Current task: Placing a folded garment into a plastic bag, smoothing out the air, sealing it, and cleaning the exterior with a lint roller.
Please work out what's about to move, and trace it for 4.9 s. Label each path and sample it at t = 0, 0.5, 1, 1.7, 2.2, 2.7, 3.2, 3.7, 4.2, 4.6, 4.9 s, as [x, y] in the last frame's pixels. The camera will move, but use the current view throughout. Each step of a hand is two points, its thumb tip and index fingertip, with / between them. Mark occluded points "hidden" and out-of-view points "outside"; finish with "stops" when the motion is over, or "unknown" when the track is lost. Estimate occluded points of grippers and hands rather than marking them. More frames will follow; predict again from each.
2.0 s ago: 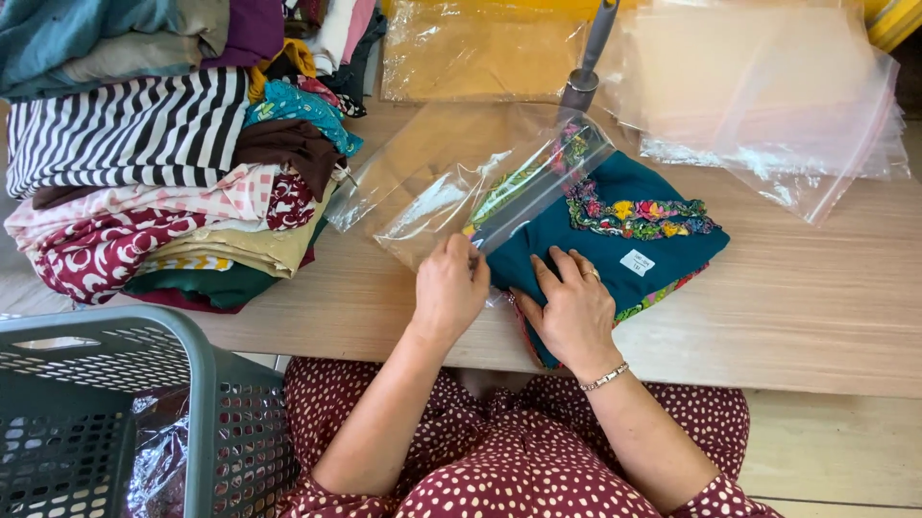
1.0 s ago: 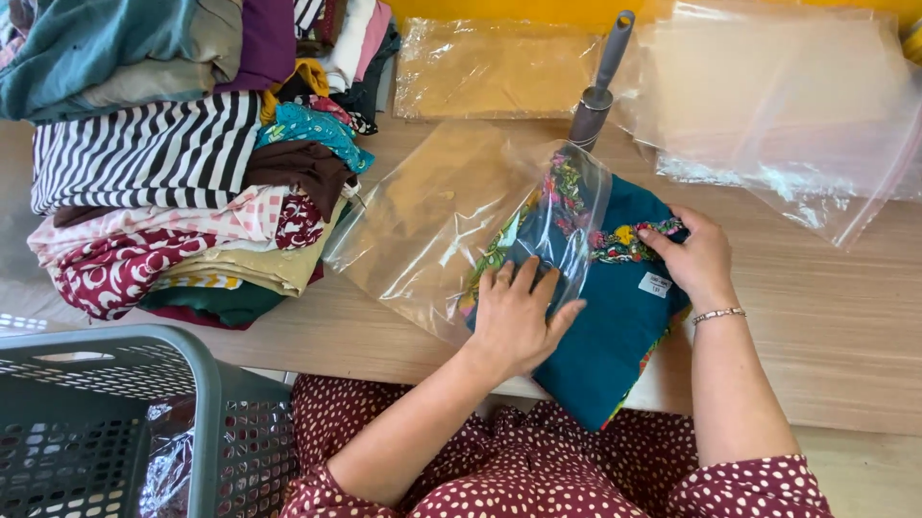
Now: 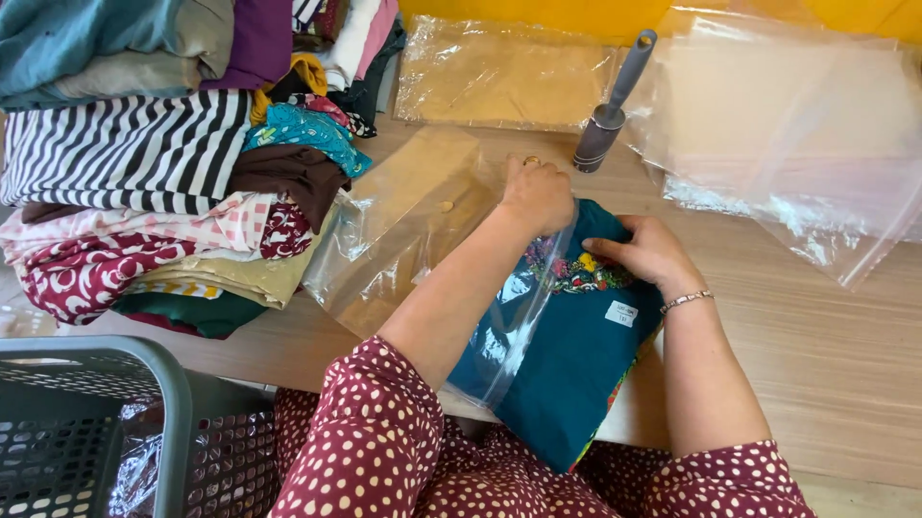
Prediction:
folded teal garment with floral trim: [559, 324] [531, 337] [565, 298] [564, 300] [556, 290] [556, 280] [576, 274] [573, 281] [622, 307] [609, 315] [608, 317]
clear plastic zip bag: [439, 259] [449, 263] [515, 223] [500, 236] [487, 234] [483, 234] [474, 256] [472, 252] [506, 301] [501, 295] [489, 294]
left hand: [565, 193]/[560, 191] [594, 202]/[599, 208] [611, 255]/[596, 210] [552, 277]/[548, 232] [560, 298]/[556, 246] [518, 301]/[515, 259] [587, 340]/[583, 279] [590, 330]/[569, 269] [628, 357]/[619, 306] [638, 361]/[627, 283] [641, 339]/[623, 269]
right hand: [581, 243]/[597, 229] [566, 271]/[572, 263] [639, 249]/[648, 256] [549, 338]/[584, 293] [533, 323]/[573, 274] [527, 395]/[543, 325] [602, 382]/[604, 327] [646, 312]/[675, 281] [681, 307]/[689, 284] [657, 318]/[662, 299] [661, 310]/[682, 288]

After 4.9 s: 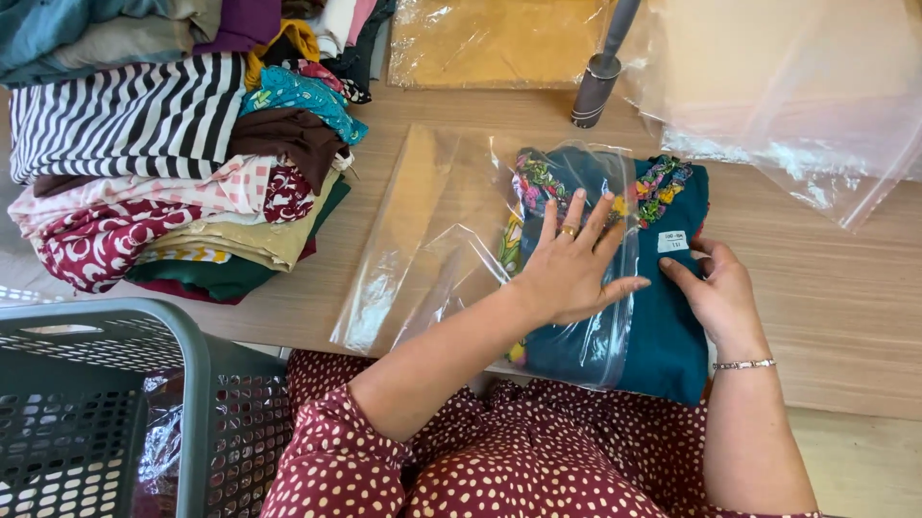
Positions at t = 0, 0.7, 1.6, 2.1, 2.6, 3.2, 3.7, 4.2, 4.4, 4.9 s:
folded teal garment with floral trim: [611, 270] [599, 280] [590, 270] [587, 271] [576, 276] [570, 275] [583, 272] [584, 254] [576, 238] [572, 232]
clear plastic zip bag: [493, 252] [486, 268] [510, 222] [505, 222] [505, 223] [509, 221] [511, 225] [505, 219] [504, 208] [495, 205]
left hand: [643, 285]/[624, 220] [629, 155]/[597, 157] [679, 190]/[657, 159] [597, 255]/[599, 196] [625, 209]/[611, 174] [653, 229]/[643, 193] [610, 295]/[597, 238] [583, 304]/[591, 271] [585, 296]/[595, 264] [545, 303]/[546, 284]
right hand: [663, 260]/[684, 240] [635, 215]/[644, 193] [645, 217]/[652, 212] [667, 179]/[696, 153] [635, 231]/[661, 199] [636, 229]/[647, 218] [638, 244]/[702, 199] [584, 385]/[587, 310] [582, 335]/[587, 287] [582, 307]/[582, 264]

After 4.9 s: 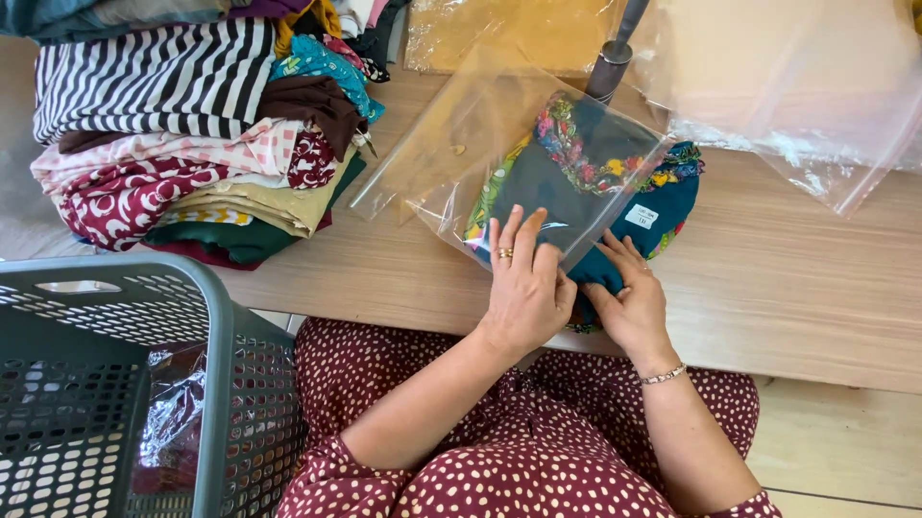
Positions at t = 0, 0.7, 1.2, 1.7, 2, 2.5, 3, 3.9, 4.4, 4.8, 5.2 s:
folded teal garment with floral trim: [583, 206] [559, 200] [540, 215] [525, 220] [528, 214] [513, 212] [503, 201] [542, 200] [535, 203] [538, 208] [547, 190]
clear plastic zip bag: [511, 176] [505, 164] [514, 165] [509, 170] [512, 164] [506, 165] [504, 162] [539, 163] [540, 170] [537, 173] [542, 163]
gray lint roller: [619, 45] [619, 45] [619, 45] [619, 45] [619, 45] [665, 49] [677, 133] stops
left hand: [557, 271]/[559, 253] [592, 258]/[565, 205] [500, 290]/[515, 245] [549, 272]/[528, 197] [539, 263]/[525, 195] [524, 257]/[522, 200] [524, 263]/[521, 203] [543, 264]/[529, 215] [520, 231]/[510, 200] [508, 281]/[494, 209] [485, 229]/[467, 204]
right hand: [590, 281]/[591, 240] [662, 190]/[701, 168] [627, 207]/[639, 207] [609, 225]/[625, 195] [626, 218]/[633, 208] [608, 257]/[617, 229] [610, 242]/[626, 255] [660, 244]/[672, 238] [653, 253]/[659, 247] [613, 291]/[649, 222] [640, 237]/[648, 224]

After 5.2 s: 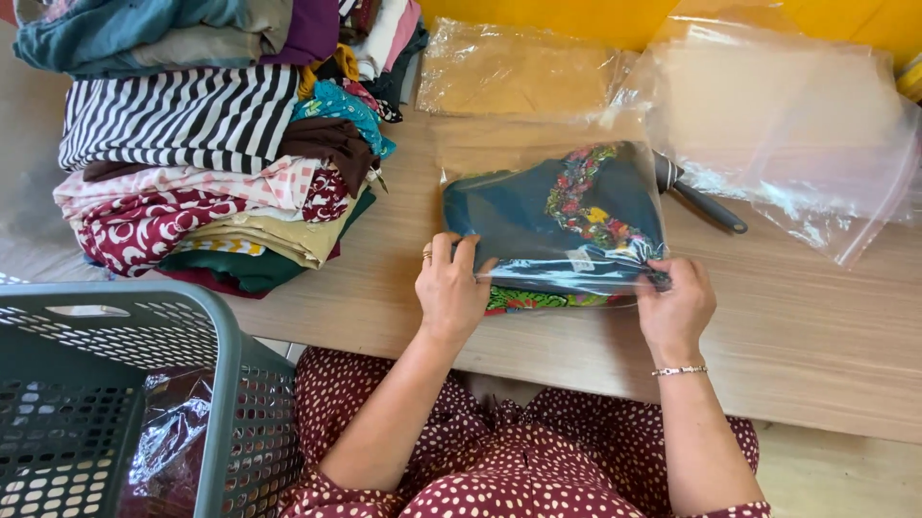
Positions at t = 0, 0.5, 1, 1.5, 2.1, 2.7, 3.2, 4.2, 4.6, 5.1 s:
folded teal garment with floral trim: [555, 230] [569, 224] [580, 235] [585, 234] [595, 244] [571, 255] [570, 266] [571, 252] [578, 268] [578, 265]
clear plastic zip bag: [550, 204] [565, 203] [577, 217] [575, 224] [579, 249] [563, 259] [544, 268] [563, 259] [599, 277] [595, 274]
left hand: [494, 266]/[477, 241] [505, 265]/[504, 246] [538, 304]/[543, 289] [636, 336]/[626, 331] [622, 288]/[605, 233] [607, 288]/[584, 237] [615, 316]/[579, 263] [569, 263]/[537, 216] [572, 272]/[540, 229] [608, 306]/[577, 246]
right hand: [644, 278]/[652, 266] [693, 284]/[690, 260] [546, 356]/[553, 322] [615, 329]/[611, 334] [741, 265]/[689, 261] [712, 254]/[710, 255] [627, 263]/[632, 269] [663, 238]/[670, 219] [724, 267]/[729, 258] [733, 304]/[693, 304]

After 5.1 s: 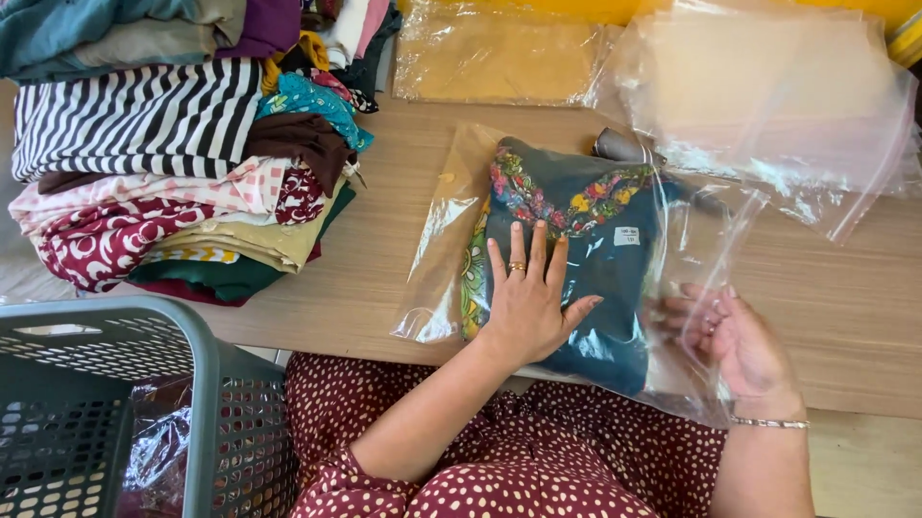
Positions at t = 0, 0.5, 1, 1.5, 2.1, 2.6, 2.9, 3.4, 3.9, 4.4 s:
folded teal garment with floral trim: [565, 259] [531, 251] [489, 246] [475, 233] [474, 235] [479, 247] [480, 248] stops
clear plastic zip bag: [583, 266] [550, 256] [530, 256] [523, 255] [544, 271] [545, 279] stops
left hand: [597, 300]/[563, 239] [610, 291]/[581, 234] [571, 272]/[550, 226] [549, 266]/[535, 220] [541, 267]/[522, 216] [563, 265]/[541, 214] [567, 260]/[541, 214] [570, 229]/[557, 185] [571, 235]/[562, 190] [575, 234]/[562, 191]
right hand: [723, 290]/[683, 291] [630, 257]/[618, 242] [606, 265]/[592, 255] [591, 279]/[600, 246] [685, 285]/[683, 286] [683, 246]/[728, 220] [677, 240]/[690, 242] [681, 220]/[697, 226] [715, 235]/[730, 230] [588, 277]/[619, 235]

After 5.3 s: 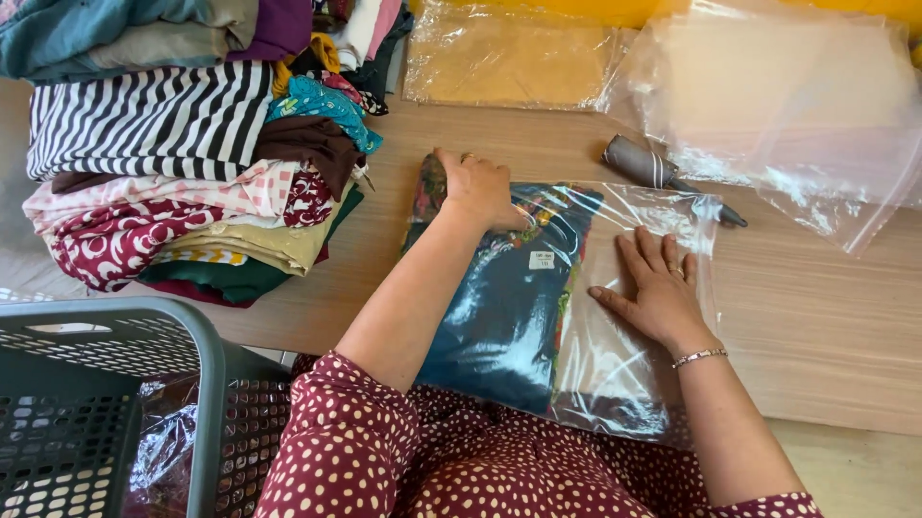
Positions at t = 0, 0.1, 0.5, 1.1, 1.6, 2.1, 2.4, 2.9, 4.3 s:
folded teal garment with floral trim: [497, 292] [498, 295] [491, 296] [460, 286] [479, 292] [546, 299] [546, 294] [548, 297] [594, 135]
clear plastic zip bag: [559, 299] [557, 303] [553, 302] [513, 263] [507, 250] [554, 260] [555, 259] [554, 262] [613, 105]
left hand: [529, 216]/[498, 180] [515, 212]/[492, 190] [560, 229]/[537, 185] [477, 186]/[445, 168] [455, 151]/[411, 157] [475, 184]/[464, 191] [471, 163]/[469, 176] [461, 179]/[458, 178] [444, 54]/[446, 51]
right hand: [590, 291]/[620, 238] [596, 293]/[624, 241] [609, 273]/[626, 242] [616, 285]/[644, 256] [609, 249]/[612, 250] [673, 207]/[676, 222] [672, 207]/[685, 208] [661, 214]/[676, 207] [824, 107]/[805, 126]

